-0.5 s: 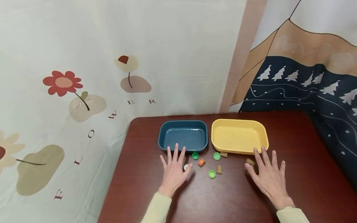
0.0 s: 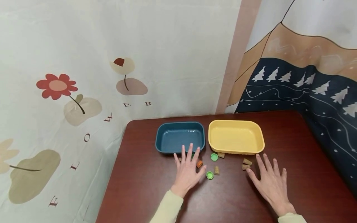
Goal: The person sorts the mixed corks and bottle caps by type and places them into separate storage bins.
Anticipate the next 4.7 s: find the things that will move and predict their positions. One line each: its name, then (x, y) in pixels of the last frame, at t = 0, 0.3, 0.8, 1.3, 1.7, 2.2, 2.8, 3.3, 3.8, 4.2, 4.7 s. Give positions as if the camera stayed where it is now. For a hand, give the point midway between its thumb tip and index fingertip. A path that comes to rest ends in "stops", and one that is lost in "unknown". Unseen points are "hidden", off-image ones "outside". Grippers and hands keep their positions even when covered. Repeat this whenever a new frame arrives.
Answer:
brown cork: (245, 167) (245, 167) (245, 167) (244, 167) (245, 168) (248, 164) (243, 141) (235, 140) (235, 140) (246, 146) (246, 146)
left hand: (198, 157) (207, 157) (211, 154) stops
right hand: (248, 162) (246, 164) (239, 167) (237, 170) (240, 170) (245, 164) (240, 143) (231, 139) (229, 139) (242, 141) (253, 153)

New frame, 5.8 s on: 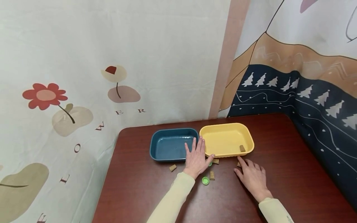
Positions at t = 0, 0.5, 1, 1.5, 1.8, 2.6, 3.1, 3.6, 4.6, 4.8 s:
brown cork: (240, 165) (239, 166) (240, 167) (241, 160) (240, 154) (230, 142) (228, 142) (228, 144) (227, 148) (227, 148)
right hand: (233, 164) (234, 167) (236, 168) (237, 161) (235, 154) (225, 143) (223, 142) (222, 143) (238, 145) (239, 146)

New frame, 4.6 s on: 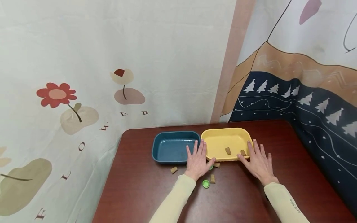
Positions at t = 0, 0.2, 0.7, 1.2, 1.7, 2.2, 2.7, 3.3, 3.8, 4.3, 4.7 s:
brown cork: (174, 170) (174, 170) (174, 170) (174, 170) (174, 170) (174, 171) (174, 173) (173, 180) (175, 180) (184, 175) (195, 168)
left hand: (206, 151) (204, 151) (186, 151) (165, 163) (170, 175) (174, 179) (170, 177) (169, 180) (171, 180) (179, 175) (191, 168)

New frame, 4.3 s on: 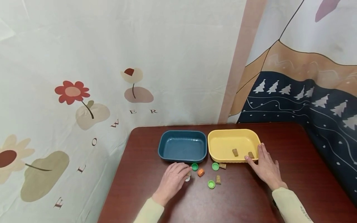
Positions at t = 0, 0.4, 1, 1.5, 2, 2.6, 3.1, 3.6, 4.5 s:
brown cork: (189, 174) (200, 167) (217, 155) (222, 151) (221, 150) (226, 158) stops
left hand: (185, 173) (197, 167) (215, 156) (218, 151) (218, 149) (213, 149) (199, 155) (192, 159) (183, 165)

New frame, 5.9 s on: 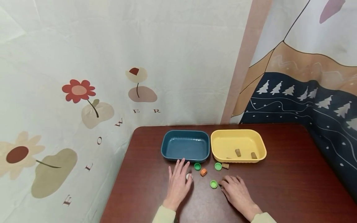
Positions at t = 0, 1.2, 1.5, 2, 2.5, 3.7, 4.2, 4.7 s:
brown cork: (221, 186) (234, 184) (236, 180) (239, 166) (237, 150) (231, 152) stops
left hand: (185, 170) (208, 159) (211, 156) stops
right hand: (216, 188) (227, 184) (230, 180) (233, 165) (231, 149) (227, 146) (229, 162) (224, 174)

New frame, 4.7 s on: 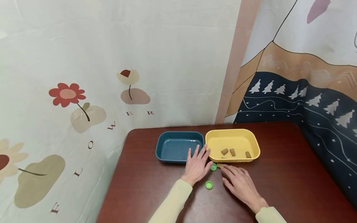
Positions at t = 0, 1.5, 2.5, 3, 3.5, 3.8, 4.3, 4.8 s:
brown cork: (220, 165) (221, 166) (225, 175) (230, 170) (237, 161) (240, 153) (241, 147) (240, 147)
right hand: (218, 174) (216, 174) (220, 177) (226, 171) (232, 163) (236, 155) (236, 147) (235, 147)

